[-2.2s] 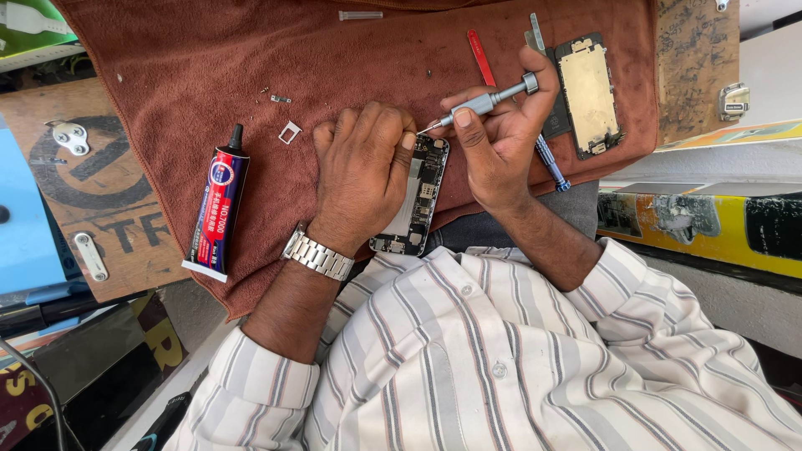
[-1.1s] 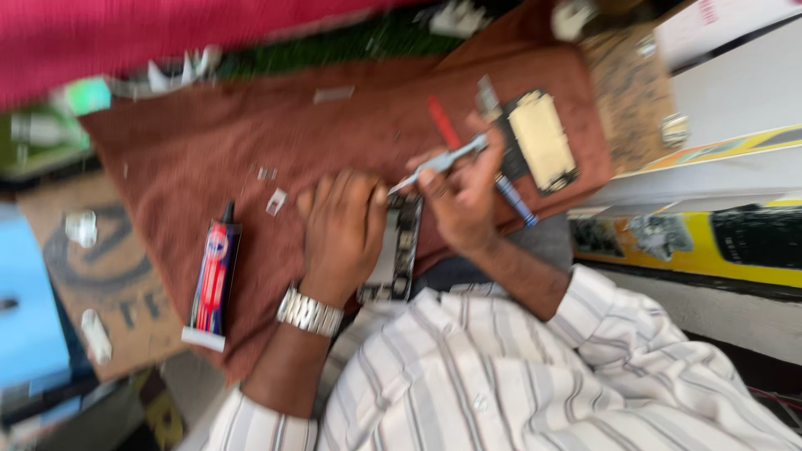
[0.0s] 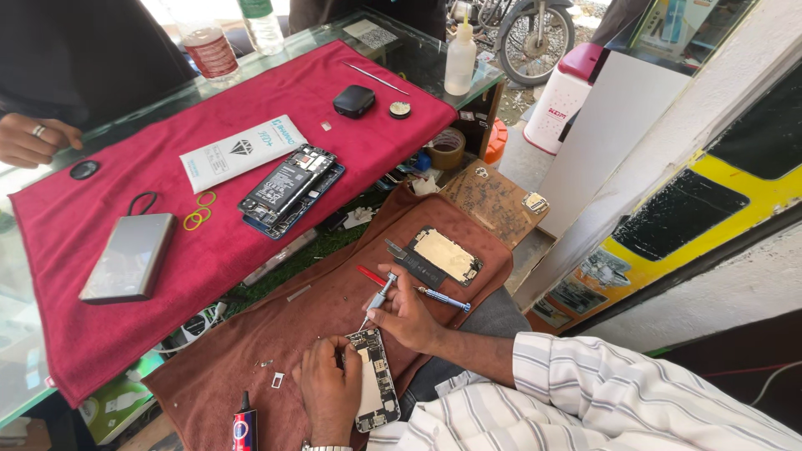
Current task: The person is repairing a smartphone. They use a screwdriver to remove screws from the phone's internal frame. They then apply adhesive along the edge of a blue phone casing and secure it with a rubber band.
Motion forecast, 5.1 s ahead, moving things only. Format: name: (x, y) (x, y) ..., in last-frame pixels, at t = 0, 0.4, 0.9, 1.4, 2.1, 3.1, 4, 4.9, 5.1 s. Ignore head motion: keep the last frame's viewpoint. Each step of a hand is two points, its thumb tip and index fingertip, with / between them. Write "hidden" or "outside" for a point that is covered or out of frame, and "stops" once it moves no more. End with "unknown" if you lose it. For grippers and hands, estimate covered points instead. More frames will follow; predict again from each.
gray precision screwdriver: (377, 302) (379, 303) (377, 303) (389, 312) (376, 324) stops
blue precision screwdriver: (444, 298) (444, 298) (444, 298) (444, 298) (444, 298) (403, 264) (392, 316) (376, 329) (371, 336)
left hand: (352, 348)/(344, 346) (348, 348)/(346, 345) (352, 344)/(348, 343) (357, 342)/(351, 342) (350, 350)/(347, 350) (372, 353)/(366, 348) (372, 358)/(365, 352) (372, 366)/(368, 360) (372, 365)/(367, 361)
right hand: (372, 313)/(380, 268) (374, 310)/(382, 263) (374, 317)/(368, 268) (387, 324)/(376, 298) (436, 287)/(433, 278) (398, 272)/(400, 263) (390, 327)/(394, 303) (383, 337)/(382, 300) (383, 343)/(377, 310)

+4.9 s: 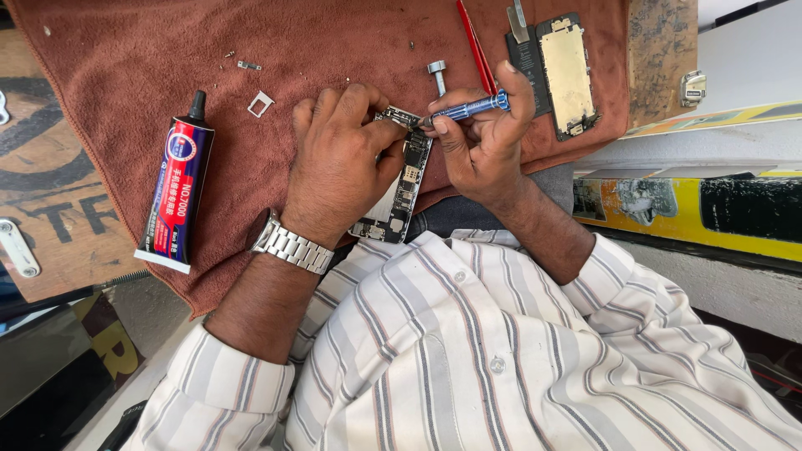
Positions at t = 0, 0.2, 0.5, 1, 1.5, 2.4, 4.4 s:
blue precision screwdriver: (466, 110) (456, 114) (439, 118) (422, 125) (421, 124) hidden (515, 98)
opened phone chassis with exposed internals: (393, 177) (392, 178) (389, 177) (389, 178) (389, 178) (388, 179) (287, 146)
left hand: (398, 147)/(397, 137) (397, 147)/(395, 136) (393, 147)/(394, 140) (394, 147)/(395, 140) (393, 148)/(395, 139) (394, 146)/(396, 125) (436, 184)/(421, 128)
right hand: (438, 121)/(496, 69) (435, 129)/(482, 79) (427, 128)/(451, 87) (429, 127)/(409, 89) (429, 126)/(407, 84) (427, 131)/(411, 96) unknown

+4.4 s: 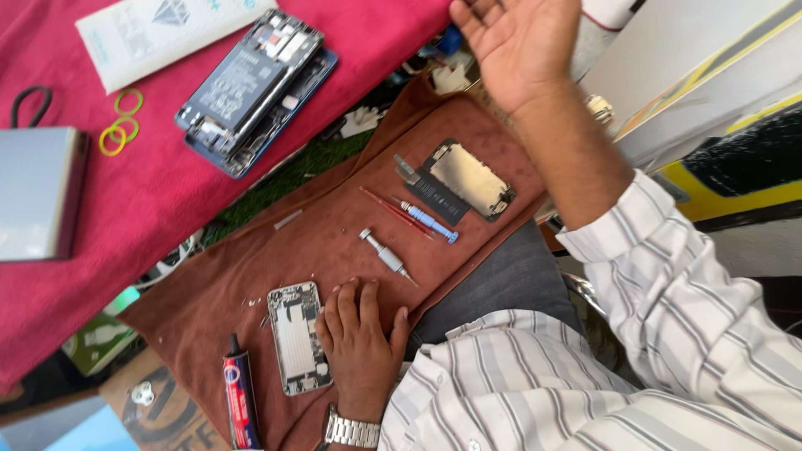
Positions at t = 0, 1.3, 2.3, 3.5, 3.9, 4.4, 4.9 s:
blue Vivo smartphone: hidden (319, 296) (347, 277) (369, 276) (360, 270) (404, 272) (411, 275)
left hand: (403, 309)/(371, 281) (260, 322)/(322, 236) (279, 294)/(335, 234) (295, 266)/(354, 236) (306, 264)/(365, 237) (362, 280)/(407, 237) (379, 286)/(415, 240)

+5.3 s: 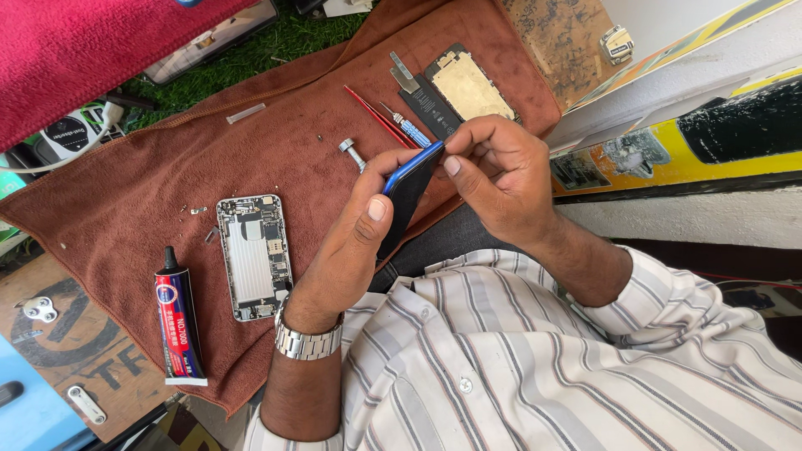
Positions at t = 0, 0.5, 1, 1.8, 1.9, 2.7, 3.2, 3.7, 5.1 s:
blue Vivo smartphone: (407, 197) (408, 200) (412, 189) (422, 192) (422, 192) (325, 201) (318, 202) (312, 203) (296, 196)
left hand: (377, 198)/(419, 157) (378, 197)/(419, 159) (400, 196)/(425, 153) (409, 204)/(430, 166) (409, 205)/(431, 165) (273, 170)/(320, 155) (263, 178)/(312, 166) (265, 178)/(311, 166) (204, 280)/(286, 143)
right hand: (451, 163)/(452, 149) (454, 164)/(453, 153) (430, 182)/(436, 168) (456, 181)/(445, 176) (455, 181)/(445, 177) (379, 256)/(363, 240) (374, 260)/(357, 240) (375, 259)/(342, 221) (408, 201)/(404, 195)

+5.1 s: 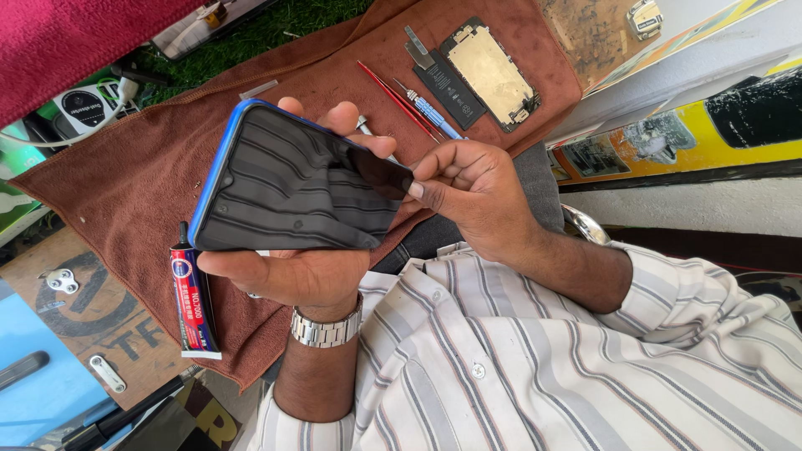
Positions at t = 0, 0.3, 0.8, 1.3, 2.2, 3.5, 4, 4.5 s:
blue Vivo smartphone: (301, 179) (289, 176) (294, 177) (292, 176) (287, 169) (283, 264) (308, 289) (319, 272)
left hand: (204, 270)/(290, 122) (187, 263)/(280, 130) (200, 262)/(285, 132) (193, 255)/(283, 133) (180, 179)/(261, 111) (189, 390)/(331, 205) (229, 387)/(346, 202) (234, 394)/(360, 181)
right hand: (419, 186)/(415, 179) (416, 190)/(421, 189) (416, 187)/(410, 181) (417, 190)/(413, 185) (426, 199)/(413, 188) (431, 214)/(432, 200) (430, 216)/(432, 203) (431, 212)/(428, 197)

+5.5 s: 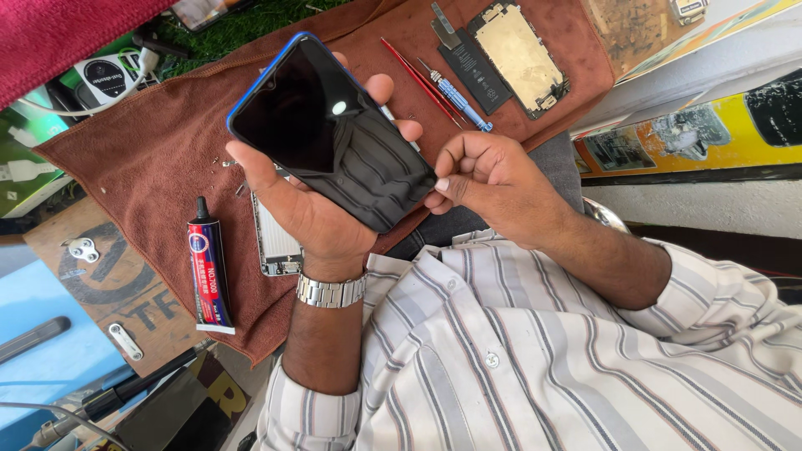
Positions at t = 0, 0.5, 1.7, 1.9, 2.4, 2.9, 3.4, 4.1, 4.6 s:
blue Vivo smartphone: (331, 134) (331, 132) (335, 134) (352, 144) (389, 170) (389, 178) (370, 156) (334, 139) (350, 139)
left hand: (222, 148)/(337, 75) (232, 138)/(333, 75) (230, 120)/(345, 73) (250, 118)/(367, 88) (311, 119)/(391, 104) (319, 118)/(389, 109) (292, 110)/(365, 93) (239, 136)/(298, 97) (262, 143)/(318, 99)
right hand: (441, 182)/(441, 179) (437, 178)/(436, 177) (439, 201)/(429, 179) (443, 215)/(434, 192) (448, 194)/(449, 165) (443, 193)/(446, 152) (439, 205)/(433, 182) (434, 190)/(420, 166) (440, 184)/(431, 152)

